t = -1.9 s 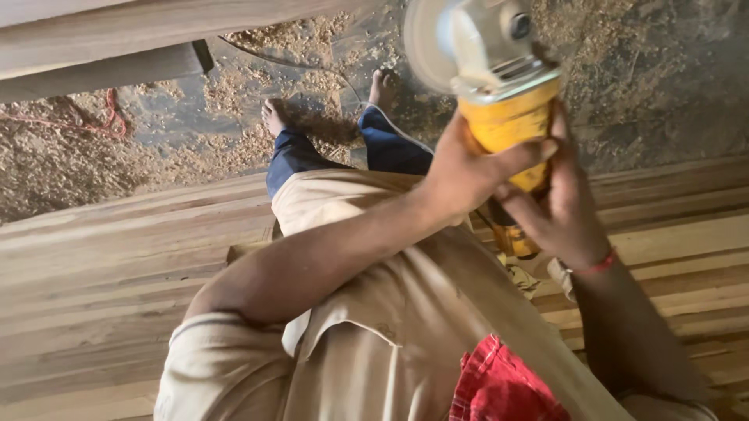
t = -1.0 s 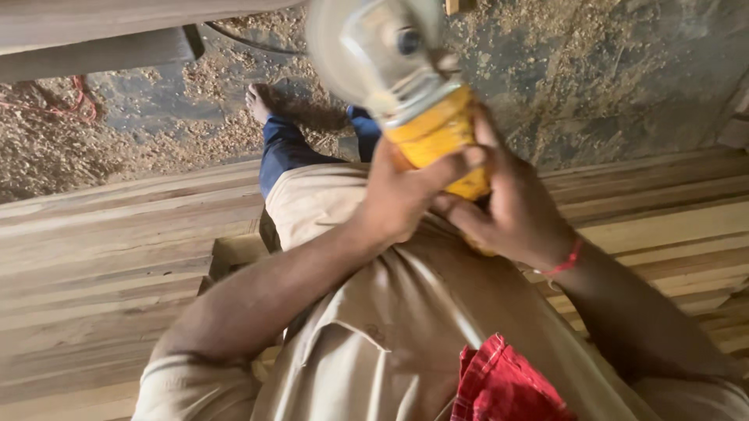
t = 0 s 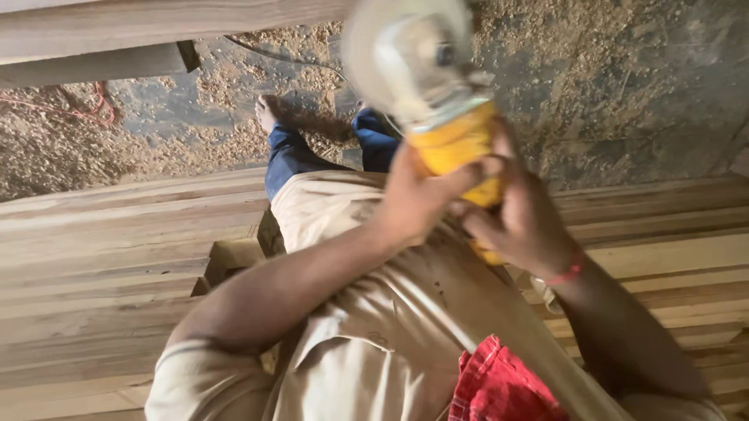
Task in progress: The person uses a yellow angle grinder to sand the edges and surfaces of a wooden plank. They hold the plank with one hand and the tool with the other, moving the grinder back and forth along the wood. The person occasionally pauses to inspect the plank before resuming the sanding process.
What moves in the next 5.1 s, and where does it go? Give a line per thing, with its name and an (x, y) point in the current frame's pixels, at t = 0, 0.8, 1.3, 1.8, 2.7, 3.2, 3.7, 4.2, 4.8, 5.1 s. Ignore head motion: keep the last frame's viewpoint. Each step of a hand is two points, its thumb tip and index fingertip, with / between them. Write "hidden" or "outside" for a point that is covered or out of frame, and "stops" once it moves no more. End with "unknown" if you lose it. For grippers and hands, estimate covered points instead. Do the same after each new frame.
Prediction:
yellow angle grinder: (453, 136) (565, 120) (513, 135) (254, 152) (697, 131) (337, 201) (287, 344) (417, 329) (461, 361) (495, 379)
long wooden plank with stepped end: (140, 23) (140, 23) (140, 23) (140, 23) (140, 23) (140, 23) outside outside outside outside
left hand: (484, 168)/(478, 123) (594, 155)/(577, 108) (545, 166)/(526, 114) (295, 174)/(295, 139) (712, 181)/(692, 121) (406, 243)/(399, 164) (322, 328)/(284, 287) (427, 319)/(390, 292) (482, 349)/(430, 316) (519, 372)/(457, 336)
right hand: (449, 199)/(470, 121) (543, 182)/(597, 102) (500, 200)/(558, 113) (295, 213)/(280, 124) (660, 209)/outside (520, 256)/(474, 210) outside outside outside unknown

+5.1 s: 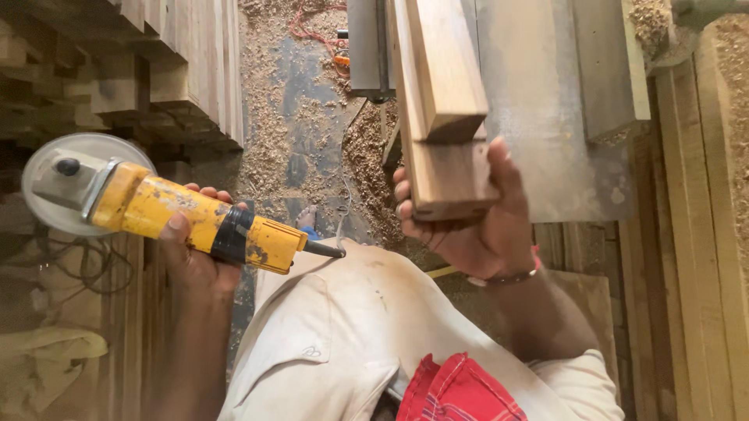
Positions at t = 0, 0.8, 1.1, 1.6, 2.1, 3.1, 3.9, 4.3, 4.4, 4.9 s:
long wooden plank with stepped end: (442, 99) (463, 78) (466, 77) (493, 69) (486, 85) (393, 146) (450, 120) (456, 103) (466, 100) (481, 89)
right hand: (505, 140)/(405, 165) (560, 93)/(428, 116) (562, 90)/(429, 114) (597, 96)/(460, 117) (584, 112)/(455, 119) (386, 249)/(383, 250) (492, 197)/(422, 186) (516, 137)/(426, 149) (534, 127)/(434, 146) (565, 112)/(448, 142)

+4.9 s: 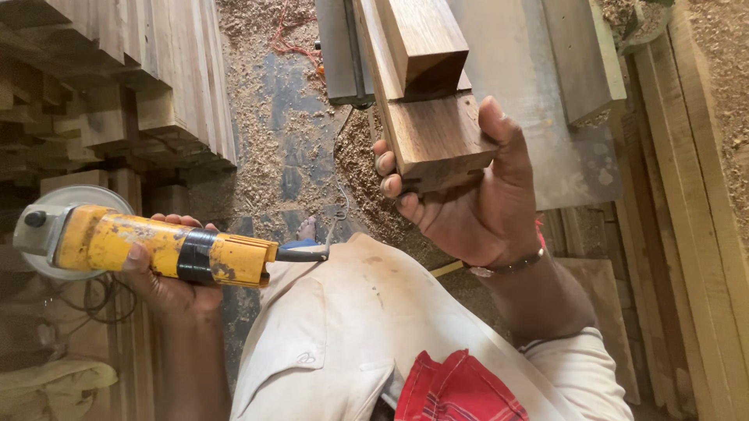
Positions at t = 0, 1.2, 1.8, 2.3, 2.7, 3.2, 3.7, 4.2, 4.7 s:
yellow angle grinder: (126, 243) (122, 233) (128, 226) (130, 225) (158, 203) (120, 144) (62, 92) (193, 82) (327, 174)
long wooden plank with stepped end: (424, 84) (427, 77) (425, 86) (410, 105) (397, 111) (399, 123) (427, 145) (407, 188) (407, 188)
left hand: (137, 245)/(158, 220) (138, 235)/(159, 210) (142, 229)/(162, 204) (143, 228)/(166, 205) (162, 206)/(185, 189) (118, 143)/(147, 135) (63, 92)/(96, 91) (188, 117)/(229, 101) (323, 189)/(339, 181)
right hand: (501, 99)/(392, 140) (521, 97)/(400, 122) (510, 98)/(396, 126) (490, 169)/(413, 179) (441, 249)/(446, 242) (426, 256)/(441, 248) (429, 245)/(451, 242) (201, 205)/(262, 156) (259, 219)/(326, 215)

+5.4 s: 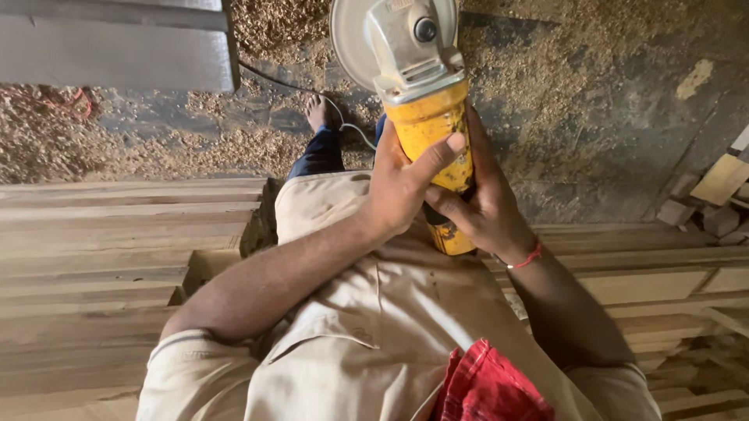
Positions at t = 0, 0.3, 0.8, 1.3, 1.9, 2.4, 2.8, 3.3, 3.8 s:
yellow angle grinder: (429, 123) (450, 115) (533, 121) (444, 115) (440, 113) (563, 126) (466, 123) (399, 103) (545, 116)
left hand: (456, 143)/(443, 102) (476, 136)/(460, 101) (551, 146)/(528, 106) (473, 132)/(453, 94) (470, 135)/(457, 100) (586, 150)/(558, 111) (493, 143)/(476, 104) (431, 122)/(408, 76) (571, 140)/(546, 101)
right hand: (427, 191)/(465, 106) (447, 181)/(486, 98) (509, 180)/(548, 117) (441, 178)/(479, 96) (438, 180)/(475, 97) (541, 183)/(577, 128) (461, 184)/(499, 106) (406, 169)/(409, 103) (527, 179)/(551, 120)

